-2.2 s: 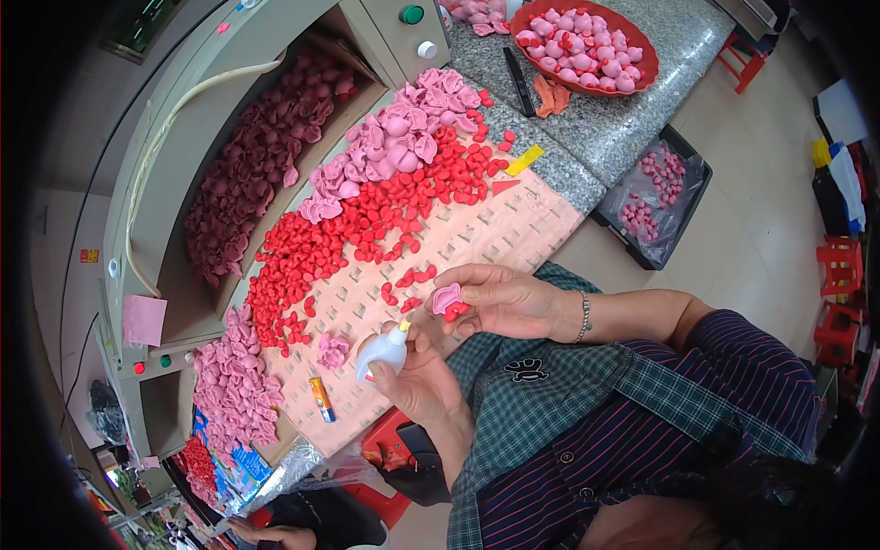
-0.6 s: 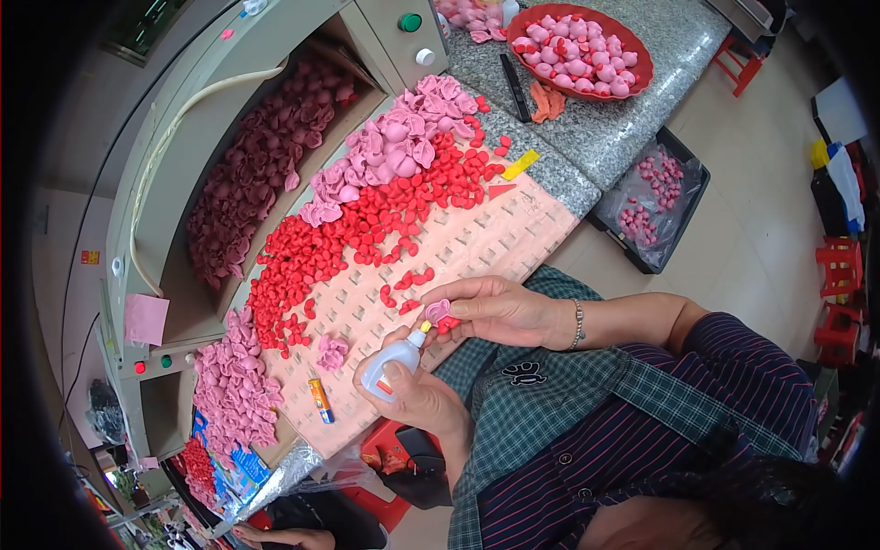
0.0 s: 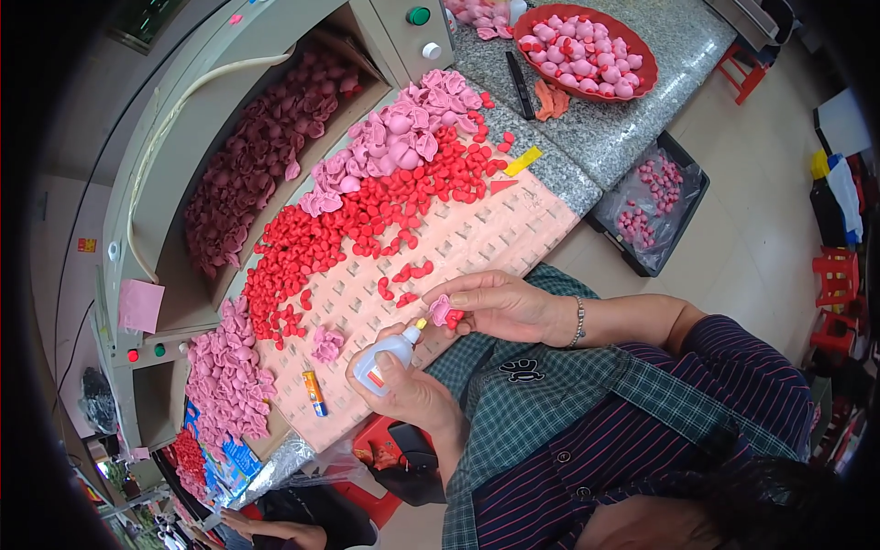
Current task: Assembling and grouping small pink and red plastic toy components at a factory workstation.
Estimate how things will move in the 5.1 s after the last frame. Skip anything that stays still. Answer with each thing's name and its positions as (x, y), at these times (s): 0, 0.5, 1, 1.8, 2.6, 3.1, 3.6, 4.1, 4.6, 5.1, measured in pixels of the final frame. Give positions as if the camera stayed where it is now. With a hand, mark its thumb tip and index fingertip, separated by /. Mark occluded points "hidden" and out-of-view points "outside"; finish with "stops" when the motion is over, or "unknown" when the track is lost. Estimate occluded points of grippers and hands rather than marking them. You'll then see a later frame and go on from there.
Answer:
pink toy body half with red feet: (444, 312) (446, 313) (447, 311) (444, 310) (443, 309) (443, 307) (443, 306) (444, 304) (448, 294) (447, 295)
right hand: (456, 295)/(425, 298) (458, 293)/(428, 301) (460, 297)/(427, 297) (461, 301)/(428, 294) (460, 304)/(427, 294) (461, 302)/(429, 292) (461, 300)/(428, 291) (462, 298)/(429, 289) (465, 288)/(434, 279) (465, 290)/(435, 281)

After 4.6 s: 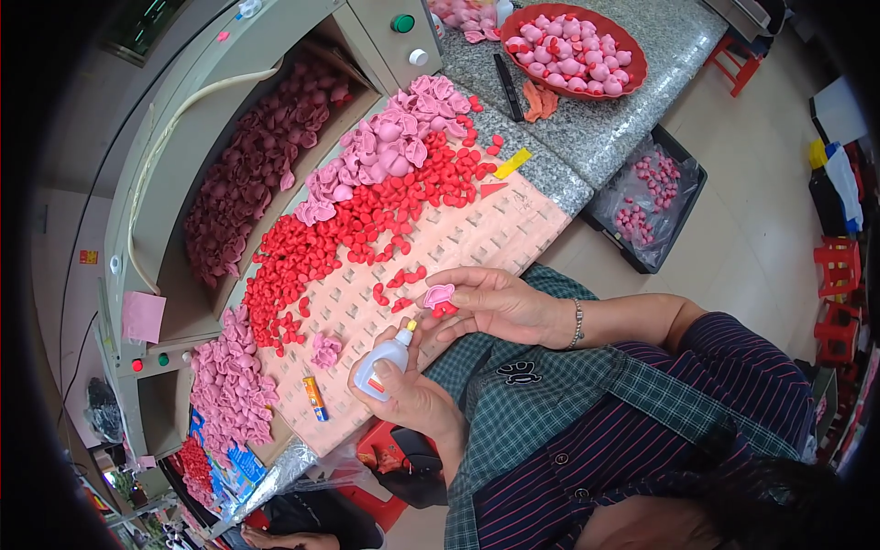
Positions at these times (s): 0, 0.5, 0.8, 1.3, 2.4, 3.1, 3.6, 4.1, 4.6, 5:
white glue bottle with yellow nozzle: (382, 366) (386, 368) (389, 368) (391, 369) (398, 366) (396, 362) (396, 365) (398, 359) stops
pink toy body half with red feet: (440, 298) (439, 299) (440, 300) (439, 290) (436, 290) (438, 287) (439, 283) (442, 282) (441, 276) (439, 275)
left hand: (374, 363)/(369, 352) (383, 361)/(371, 355) (389, 359)/(374, 355) (387, 367)/(374, 353) (398, 357)/(379, 352) (395, 355)/(375, 350) (387, 364)/(380, 351) (391, 359)/(383, 336) (400, 354)/(383, 343) (404, 351)/(385, 345)
right hand: (457, 292)/(426, 284) (457, 294)/(427, 286) (456, 296)/(428, 286) (457, 286)/(427, 273) (456, 289)/(427, 274) (458, 285)/(429, 271) (458, 280)/(429, 263) (460, 276)/(430, 261) stops

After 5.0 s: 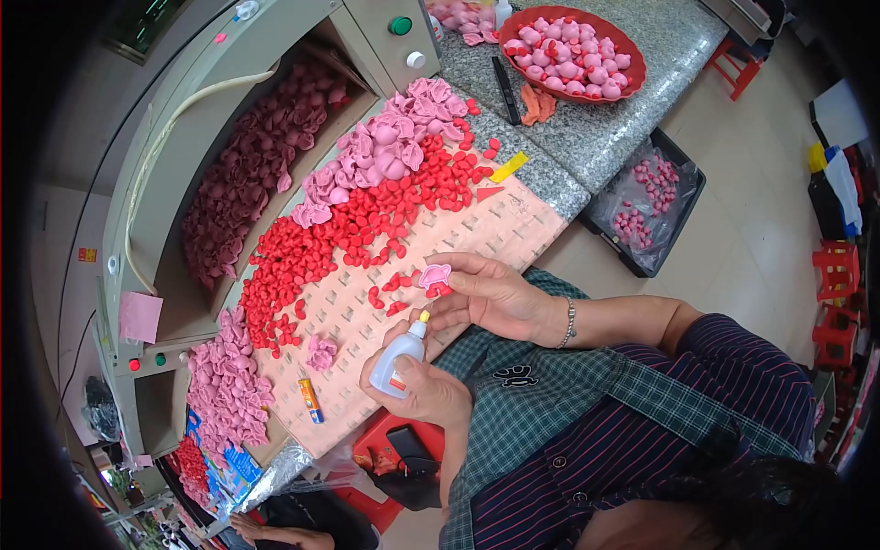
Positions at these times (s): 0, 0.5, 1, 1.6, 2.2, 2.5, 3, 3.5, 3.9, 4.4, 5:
white glue bottle with yellow nozzle: (397, 362) (402, 362) (395, 364) (397, 352) (399, 348) (400, 348) (399, 348) (403, 351) (409, 353) (427, 356) (422, 358)
left hand: (398, 355)/(380, 349) (406, 352)/(385, 352) (394, 358)/(382, 349) (394, 348)/(385, 336) (398, 344)/(388, 334) (399, 344)/(387, 333) (403, 341)/(384, 334) (409, 342)/(389, 336) (415, 342)/(393, 340) (437, 345)/(409, 346) (433, 344)/(402, 345)

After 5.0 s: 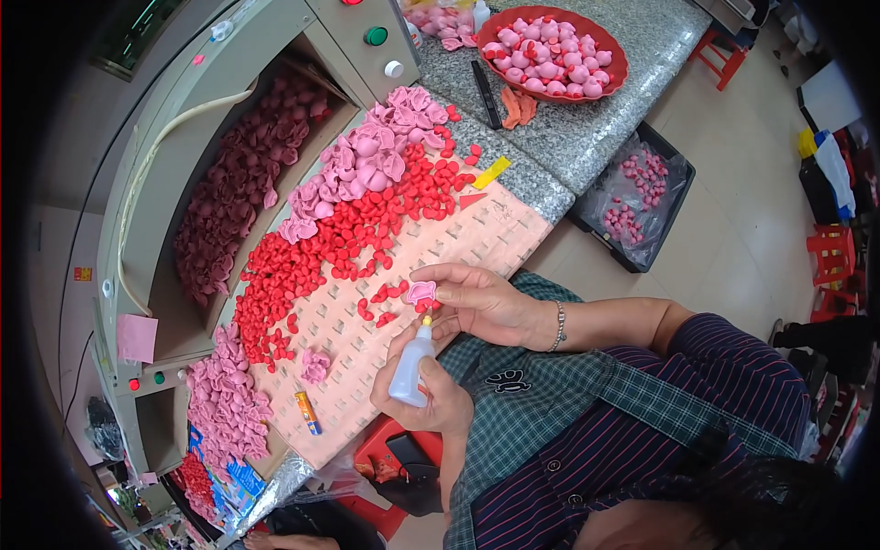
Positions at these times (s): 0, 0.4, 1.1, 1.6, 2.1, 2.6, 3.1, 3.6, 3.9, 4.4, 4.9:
white glue bottle with yellow nozzle: (411, 368) (413, 368) (389, 366) (391, 364) (380, 365) (352, 363) (346, 355) (333, 321) stops
pink domed toy shell half: (315, 366) (315, 366) (315, 366) (315, 366) (315, 366) (315, 366) (315, 366) (315, 366) (315, 366) (321, 361) (361, 359)
left hand: (421, 354)/(391, 357) (423, 353)/(392, 356) (391, 364)/(374, 349) (392, 361)/(374, 347) (372, 367)/(379, 337) (349, 370)/(346, 344) (353, 350)/(329, 341) (347, 310)/(324, 318) (361, 329)/(324, 336) (331, 363)/(304, 359) (368, 361)/(361, 357)

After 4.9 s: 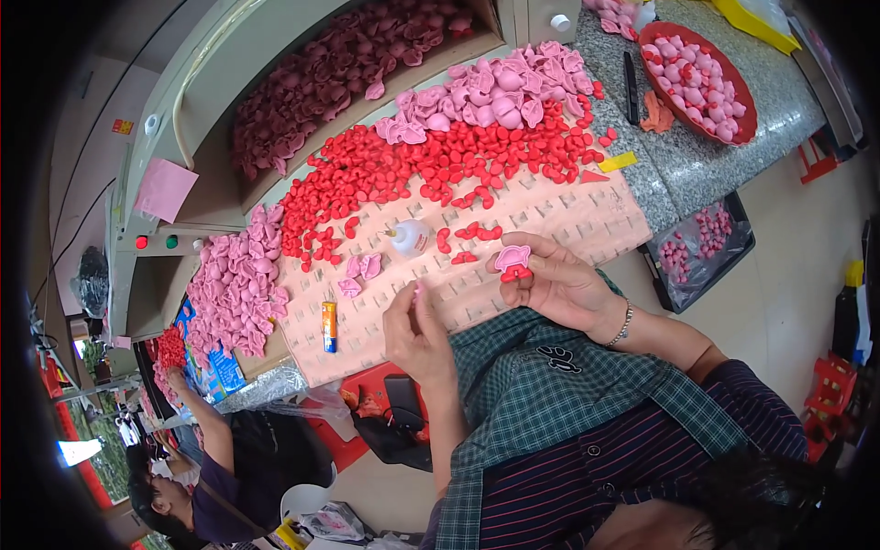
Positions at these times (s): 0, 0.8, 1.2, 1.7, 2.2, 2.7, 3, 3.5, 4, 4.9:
pink toy body half with red feet: (513, 261) (499, 272) (494, 282) (493, 283) (494, 278) (498, 277) (493, 283) (489, 296) (484, 298) (485, 319)
pink domed toy shell half: (417, 290) (403, 302) (403, 302) (403, 302) (403, 302) (409, 305) (415, 305) (433, 310) (436, 311) (485, 319)
left hand: (422, 295)/(415, 288) (437, 311)/(435, 296) (490, 294)/(500, 293) (490, 294)/(502, 295) (470, 312)/(481, 304) (412, 309)/(399, 291) (415, 314)/(399, 292) (429, 321)/(424, 291) (440, 321)/(425, 299) (491, 337)/(476, 307)
right hand: (536, 256)/(504, 236) (521, 272)/(491, 251) (514, 283)/(486, 264) (513, 285)/(484, 266) (513, 274)/(485, 256) (523, 272)/(489, 254) (520, 280)/(481, 261) (513, 299)/(472, 278) (504, 302)/(467, 288) (500, 311)/(465, 304)

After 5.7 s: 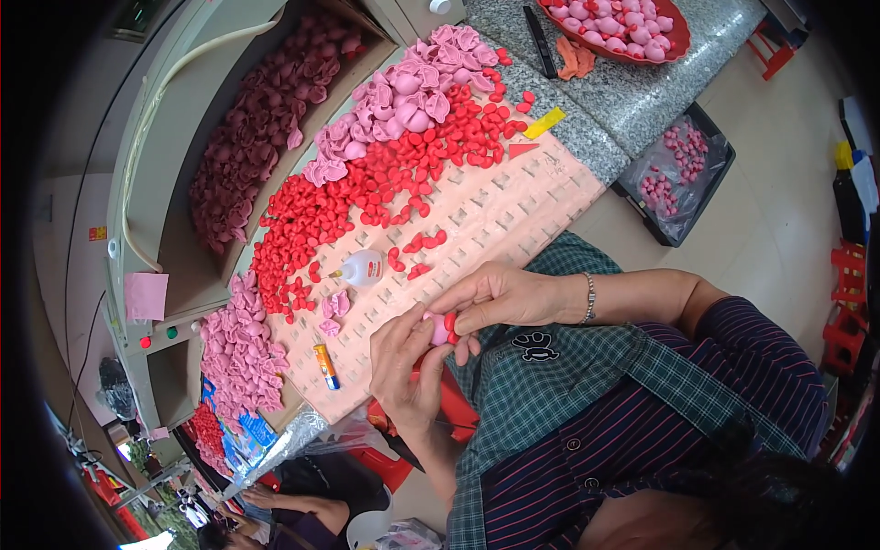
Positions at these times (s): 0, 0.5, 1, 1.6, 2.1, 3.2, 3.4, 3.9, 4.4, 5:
left hand: (447, 343)/(428, 320) (434, 345)/(411, 322) (444, 327)/(422, 298) (449, 318)/(417, 304) (448, 319)/(421, 309) (451, 324)/(433, 323) (468, 325)/(430, 318) (447, 334)/(421, 319) stops
right hand: (458, 326)/(423, 317) (455, 337)/(417, 317) (453, 322)/(420, 306) (453, 327)/(424, 306) (462, 320)/(437, 310) (456, 326)/(438, 306) (463, 319)/(440, 308) (457, 334)/(433, 318) (464, 332)/(447, 316) (464, 327)/(442, 316)

